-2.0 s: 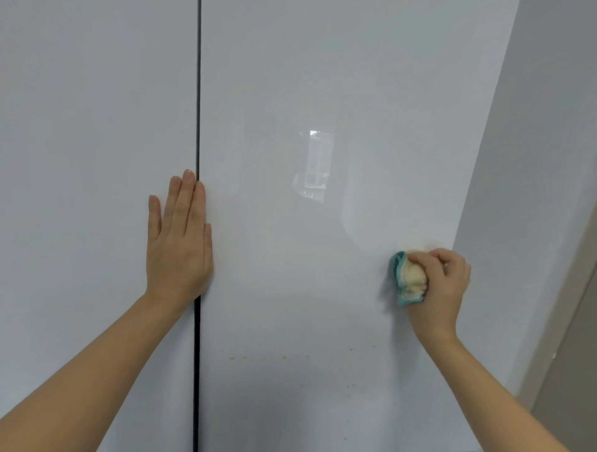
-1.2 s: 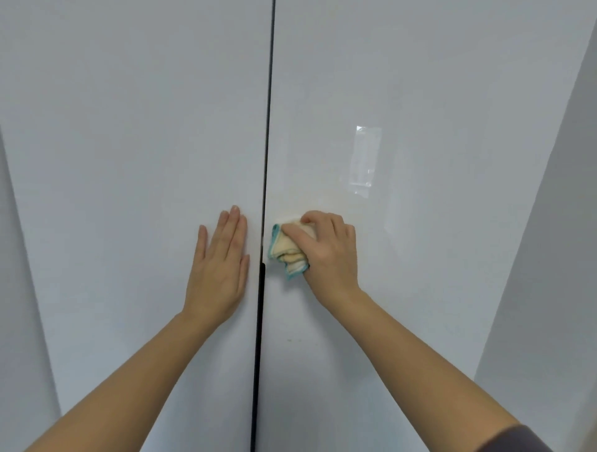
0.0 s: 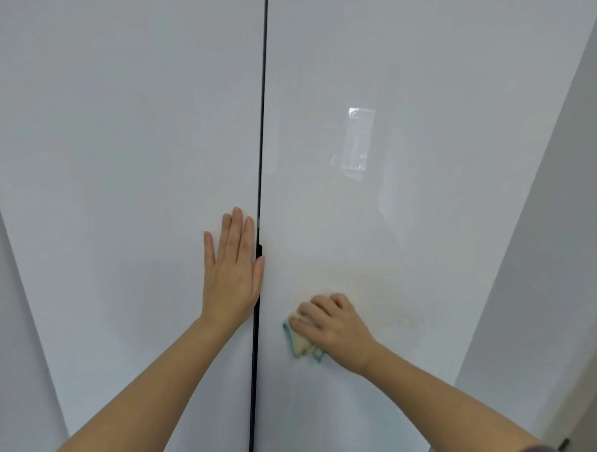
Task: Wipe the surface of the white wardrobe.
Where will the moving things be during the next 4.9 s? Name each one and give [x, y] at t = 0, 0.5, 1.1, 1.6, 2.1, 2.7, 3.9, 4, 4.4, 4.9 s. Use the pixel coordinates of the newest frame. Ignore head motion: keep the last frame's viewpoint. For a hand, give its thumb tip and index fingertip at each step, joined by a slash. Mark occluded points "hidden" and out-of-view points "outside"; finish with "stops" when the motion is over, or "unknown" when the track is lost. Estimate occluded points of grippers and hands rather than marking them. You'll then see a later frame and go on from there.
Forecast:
yellow cloth with teal trim: [305, 336] [340, 328] [398, 331] [422, 341] [440, 322] [336, 285] [267, 341] [270, 338] [360, 320] [456, 331]
left hand: [255, 254]/[244, 218] [257, 255]/[252, 219] [257, 256]/[252, 221] [256, 255]/[253, 221] [257, 256]/[253, 222] [257, 259]/[252, 229] [251, 359]/[251, 327] stops
right hand: [308, 312]/[296, 314] [346, 311]/[332, 307] [404, 317]/[392, 308] [430, 345]/[418, 320] [451, 327]/[444, 296] [338, 280]/[335, 258] [274, 345]/[266, 330] [287, 338]/[270, 327] [366, 329]/[359, 310] [457, 342]/[465, 325]

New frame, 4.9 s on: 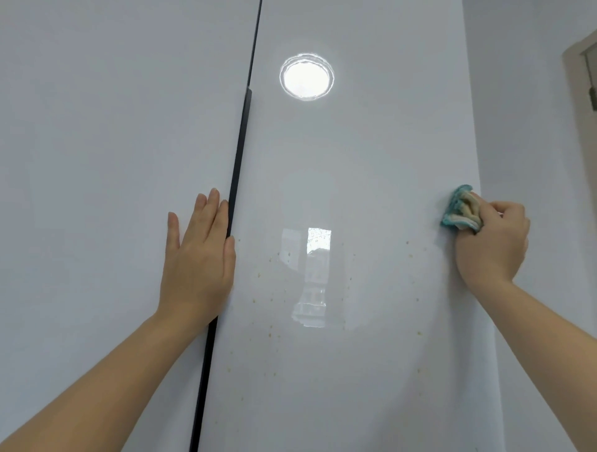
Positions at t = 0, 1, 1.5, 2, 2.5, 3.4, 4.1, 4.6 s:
yellow cloth with teal trim: [464, 210] [256, 193] [248, 230] [242, 348] [260, 162] [249, 151] [223, 426] [301, 281]
left hand: [224, 237]/[220, 202] [224, 249]/[219, 205] [223, 256]/[208, 208] [212, 247]/[207, 213] [213, 250]/[206, 214] [210, 249]/[208, 213] [219, 273]/[214, 235] [218, 279]/[212, 239]
right hand: [470, 221]/[469, 197] [266, 207]/[253, 184] [258, 238]/[243, 217] [260, 341]/[233, 325] [271, 172]/[267, 151] [264, 162]/[258, 149] [246, 404]/[236, 415] [315, 294]/[306, 279]

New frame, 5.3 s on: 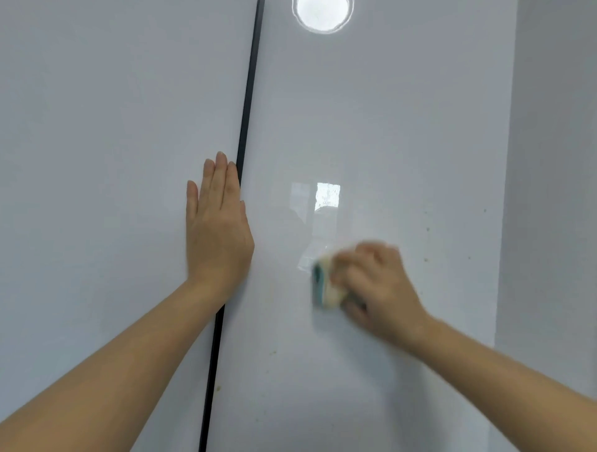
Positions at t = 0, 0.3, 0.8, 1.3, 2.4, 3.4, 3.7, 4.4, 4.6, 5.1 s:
yellow cloth with teal trim: [331, 281] [386, 213] [362, 250] [373, 252] [355, 300] [397, 188] [449, 187] [438, 275] [427, 274] [375, 298]
left hand: [231, 203]/[224, 165] [229, 204]/[221, 165] [231, 205]/[221, 164] [231, 207]/[223, 165] [348, 255]/[340, 248] [299, 203]/[302, 170] [298, 202]/[300, 168] [300, 202]/[302, 168] [299, 203]/[301, 168] [298, 197]/[300, 170]
right hand: [349, 278]/[340, 272] [394, 226]/[389, 210] [376, 251]/[367, 241] [381, 265]/[367, 244] [360, 276]/[352, 262] [417, 207]/[406, 182] [452, 211]/[448, 188] [470, 283]/[450, 267] [453, 275]/[432, 261] [399, 295]/[380, 287]

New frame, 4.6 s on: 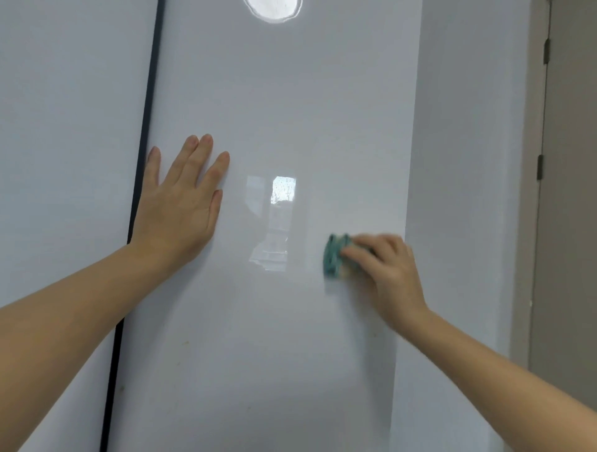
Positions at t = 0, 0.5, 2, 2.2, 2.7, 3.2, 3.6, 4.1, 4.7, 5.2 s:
yellow cloth with teal trim: [340, 257] [292, 283] [168, 208] [154, 275] [192, 264] [241, 244] [260, 348] [307, 336] [361, 320] [348, 394]
left hand: [213, 188]/[217, 153] [210, 182]/[216, 155] [119, 196]/[135, 153] [116, 214]/[128, 170] [128, 254]/[132, 205] [126, 263]/[122, 207] [139, 257]/[124, 208] [228, 270]/[215, 219] [237, 274]/[223, 222] [236, 273]/[225, 222]
right hand: [362, 258]/[346, 246] [314, 278]/[297, 271] [192, 217]/[172, 204] [177, 280]/[154, 270] [219, 271]/[193, 256] [267, 250]/[246, 238] [284, 334]/[265, 337] [328, 319]/[312, 323] [384, 325]/[363, 316] [366, 388]/[350, 385]

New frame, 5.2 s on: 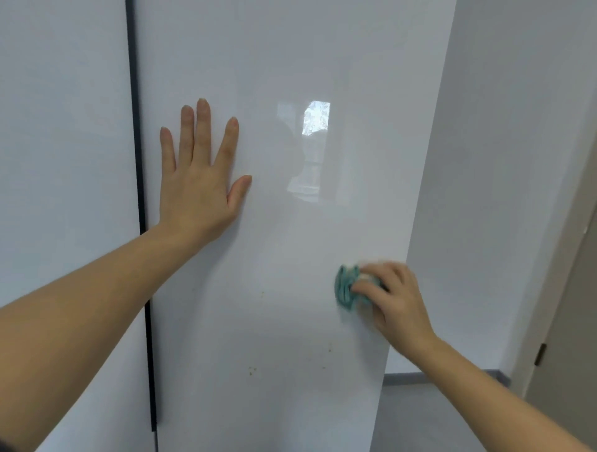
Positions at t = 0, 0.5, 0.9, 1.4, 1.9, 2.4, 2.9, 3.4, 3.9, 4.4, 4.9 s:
yellow cloth with teal trim: [354, 287] [324, 329] [288, 312] [245, 315] [211, 312] [186, 266] [163, 261] [163, 194] [161, 274] [167, 394] [225, 395]
left hand: [243, 172]/[228, 116] [242, 170]/[228, 116] [234, 167]/[227, 117] [166, 184]/[170, 135] [148, 197]/[132, 145] [146, 200]/[132, 148] [131, 192]/[127, 153] [118, 192]/[128, 155] [113, 198]/[122, 164] [116, 269]/[115, 233] [132, 360]/[151, 328]
right hand: [372, 283]/[356, 279] [338, 317]/[326, 324] [302, 301]/[293, 305] [259, 305]/[252, 309] [225, 299]/[217, 306] [203, 262]/[191, 264] [177, 260]/[161, 259] [187, 203]/[164, 193] [184, 282]/[164, 280] [180, 379]/[173, 396] [213, 395]/[229, 351]

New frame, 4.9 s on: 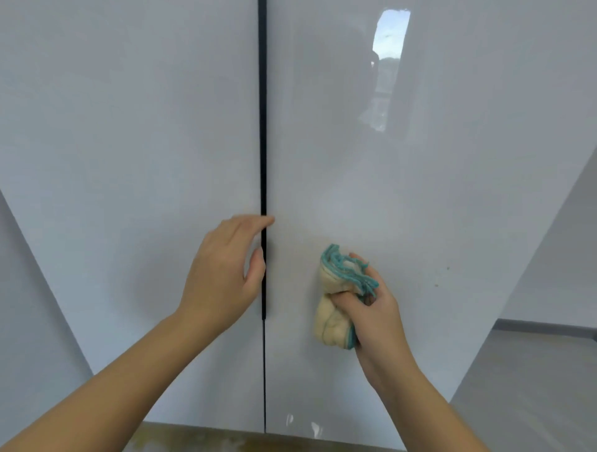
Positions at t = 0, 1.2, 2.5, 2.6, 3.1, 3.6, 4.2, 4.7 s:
yellow cloth with teal trim: [342, 294] [360, 237] [450, 193] [465, 164] [429, 313] [555, 156] [495, 265] [424, 366]
left hand: [257, 249]/[269, 222] [332, 221]/[332, 243] [415, 174]/[406, 207] [431, 141]/[421, 176] [405, 295]/[395, 322] [518, 129]/[479, 168] [466, 249]/[441, 261] [398, 351]/[383, 371]
right hand: [330, 293]/[344, 255] [383, 226]/[384, 252] [480, 181]/[482, 213] [496, 151]/[492, 185] [449, 306]/[456, 331] [588, 147]/[578, 179] [517, 258]/[533, 283] [440, 359]/[447, 382]

